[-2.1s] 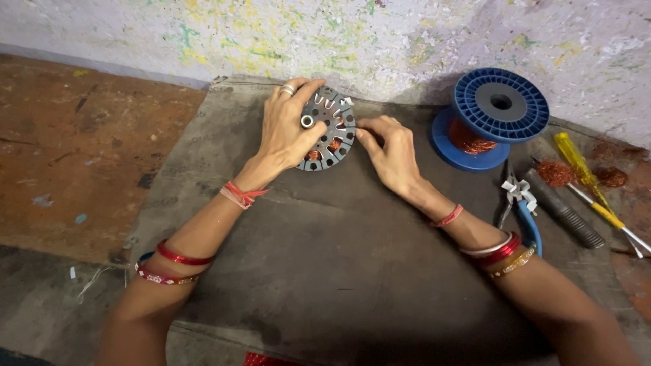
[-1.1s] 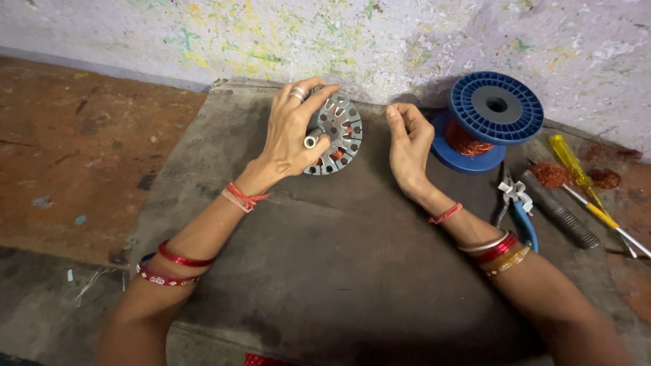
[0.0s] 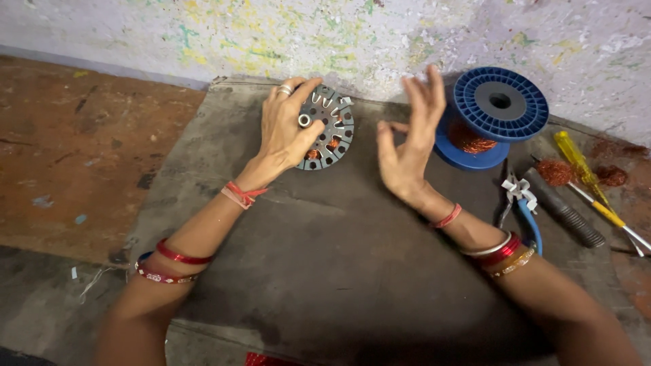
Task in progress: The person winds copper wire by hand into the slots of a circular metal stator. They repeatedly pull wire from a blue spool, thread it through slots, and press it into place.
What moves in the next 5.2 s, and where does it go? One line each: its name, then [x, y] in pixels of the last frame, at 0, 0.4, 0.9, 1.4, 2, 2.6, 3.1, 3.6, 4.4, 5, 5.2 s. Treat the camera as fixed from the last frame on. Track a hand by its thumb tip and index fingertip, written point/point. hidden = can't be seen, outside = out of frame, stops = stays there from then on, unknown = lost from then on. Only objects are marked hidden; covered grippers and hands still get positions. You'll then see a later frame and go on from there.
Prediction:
thin copper wire strand: hidden hidden hidden [358, 128] [390, 104] hidden hidden [355, 128] [386, 106] [366, 120] [359, 126]
left hand: [318, 124]/[318, 80] [318, 124]/[319, 81] [323, 131]/[328, 82] [320, 127]/[323, 81] [325, 135]/[332, 85] [317, 123]/[315, 80] [318, 125]/[318, 79] [320, 125]/[319, 81] stops
right hand: [387, 123]/[406, 77] [346, 172]/[329, 167] [367, 127]/[359, 108] [364, 130]/[369, 129] [394, 106]/[393, 113] [390, 114]/[400, 94] [341, 168]/[312, 155] [359, 131]/[361, 126] [389, 108]/[388, 111] [371, 132]/[357, 97] [361, 130]/[359, 122]

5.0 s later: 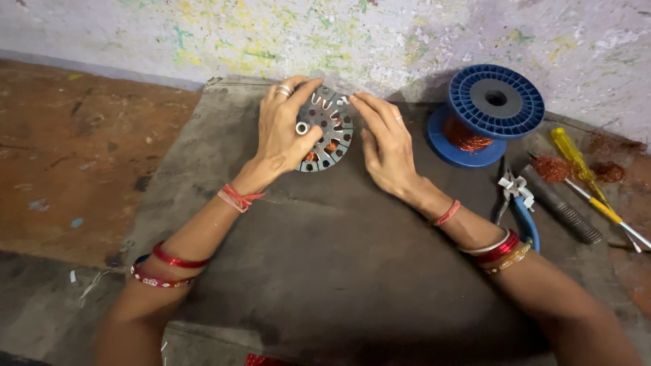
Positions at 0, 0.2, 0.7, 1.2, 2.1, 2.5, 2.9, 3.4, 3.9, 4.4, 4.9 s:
thin copper wire strand: [363, 121] [356, 126] [368, 112] [380, 105] [361, 120] [352, 127] [368, 114] [383, 104] hidden hidden hidden
left hand: [316, 129]/[318, 81] [318, 129]/[321, 81] [320, 132]/[324, 83] [325, 137]/[332, 88] [316, 125]/[314, 80] [316, 126]/[314, 80] [320, 131]/[323, 82] [322, 136]/[328, 86] [316, 123]/[311, 80] [318, 127]/[316, 81] [320, 130]/[321, 82]
right hand: [368, 132]/[354, 98] [358, 130]/[356, 122] [373, 114]/[377, 115] [384, 108]/[386, 111] [362, 138]/[344, 121] [354, 130]/[355, 122] [373, 116]/[374, 116] [389, 106]/[386, 109] [383, 118]/[386, 101] [374, 135]/[351, 115] [360, 133]/[355, 109]

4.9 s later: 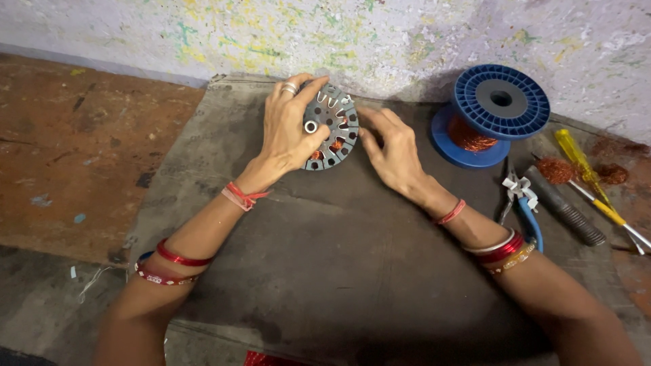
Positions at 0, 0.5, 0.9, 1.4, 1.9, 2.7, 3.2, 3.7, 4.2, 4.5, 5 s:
thin copper wire strand: hidden hidden [395, 98] hidden hidden hidden [388, 184] [389, 174] [395, 176] stops
left hand: [323, 128]/[324, 80] [323, 131]/[325, 81] [329, 136]/[338, 85] [321, 119]/[305, 64] [357, 165]/[376, 115] [384, 175]/[382, 196] [369, 195]/[372, 182] [378, 177]/[358, 181] [380, 180]/[359, 184] stops
right hand: [363, 132]/[359, 107] [371, 120]/[374, 117] [399, 100]/[398, 105] [361, 129]/[365, 124] [347, 170]/[350, 158] [342, 250]/[314, 240] [341, 242]/[312, 229] [446, 101]/[504, 92] [473, 124]/[508, 85] [462, 127]/[494, 81] [453, 116]/[491, 68]

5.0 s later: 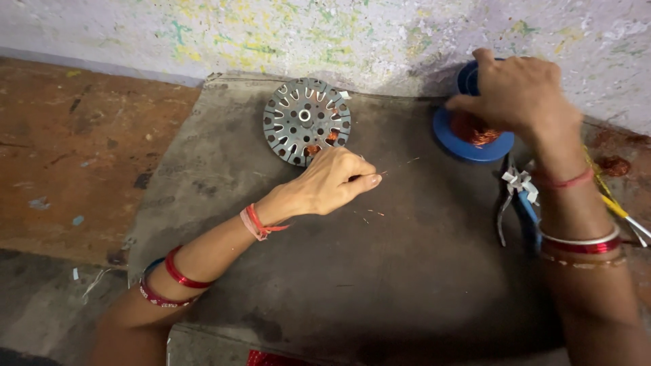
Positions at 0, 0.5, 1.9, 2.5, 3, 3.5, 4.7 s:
blue spool of copper wire: [487, 111] [490, 111] [482, 110] [478, 109] [478, 109] [481, 109] [473, 109]
thin copper wire strand: [391, 170] [393, 166] [399, 150] [367, 160] [386, 166] [404, 172] [406, 176]
left hand: [377, 178]/[351, 185] [377, 177]/[354, 184] [373, 163]/[377, 157] [366, 154]/[373, 132] [361, 169]/[375, 149] [366, 190]/[382, 180] [384, 187]/[385, 184]
right hand: [449, 110]/[487, 59] [449, 104]/[491, 59] [458, 118]/[482, 62] [374, 168]/[385, 153] [363, 194]/[359, 189] [447, 98]/[501, 97] [477, 128]/[479, 71]

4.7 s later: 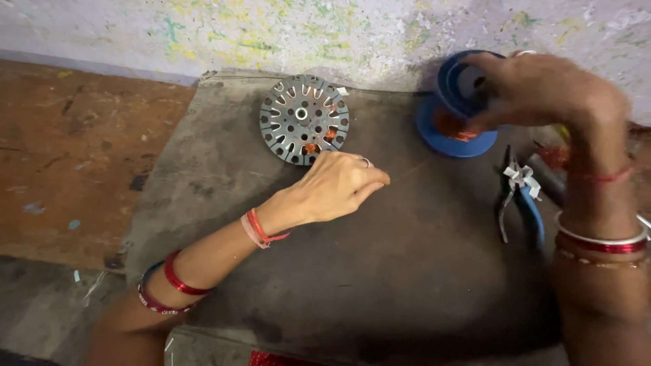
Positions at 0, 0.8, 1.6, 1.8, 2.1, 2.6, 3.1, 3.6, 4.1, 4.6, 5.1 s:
thin copper wire strand: [403, 174] [410, 150] hidden hidden hidden hidden [348, 113] [351, 114] stops
left hand: [380, 185]/[382, 182] [366, 163]/[389, 146] [367, 178]/[386, 151] [364, 159]/[387, 143] [339, 124]/[316, 57] [319, 116]/[292, 71] [305, 118]/[298, 73] [302, 122]/[303, 77] [289, 103]/[279, 70] [298, 109]/[284, 69] [304, 116]/[293, 79]
right hand: [474, 124]/[475, 66] [465, 127]/[479, 67] [448, 121]/[471, 58] [472, 130]/[466, 64] [443, 105]/[425, 65] [347, 117]/[343, 99] [352, 114]/[355, 108] [356, 114]/[361, 112] [359, 119]/[365, 118] [362, 132]/[356, 90] [352, 127]/[346, 89]

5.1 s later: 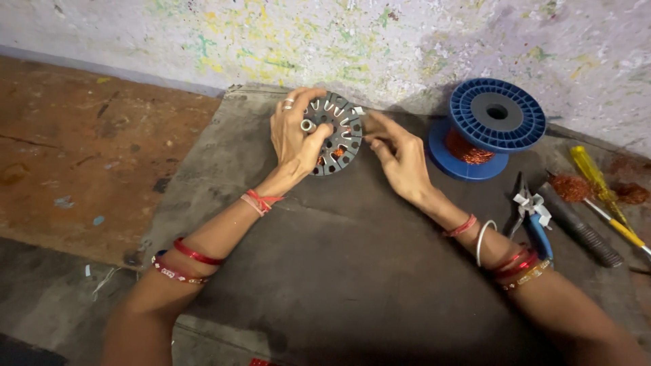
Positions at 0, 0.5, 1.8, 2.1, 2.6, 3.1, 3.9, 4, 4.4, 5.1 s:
thin copper wire strand: [376, 132] [376, 131] hidden hidden [371, 136] [396, 119] hidden hidden hidden [375, 131]
left hand: [329, 129]/[322, 95] [331, 133]/[327, 98] [322, 125]/[307, 92] [330, 132]/[319, 95] [331, 132]/[322, 97] [339, 144]/[338, 107] [324, 127]/[315, 98] [325, 127]/[315, 97] [330, 132]/[321, 96] [331, 135]/[327, 101]
right hand: [374, 142]/[371, 107] [381, 132]/[380, 130] [375, 150]/[382, 113] [374, 149]/[365, 117] [375, 138]/[377, 137] [402, 121]/[398, 124] [379, 140]/[397, 100] [366, 161]/[354, 144] [374, 156]/[354, 132] [381, 133]/[385, 131]

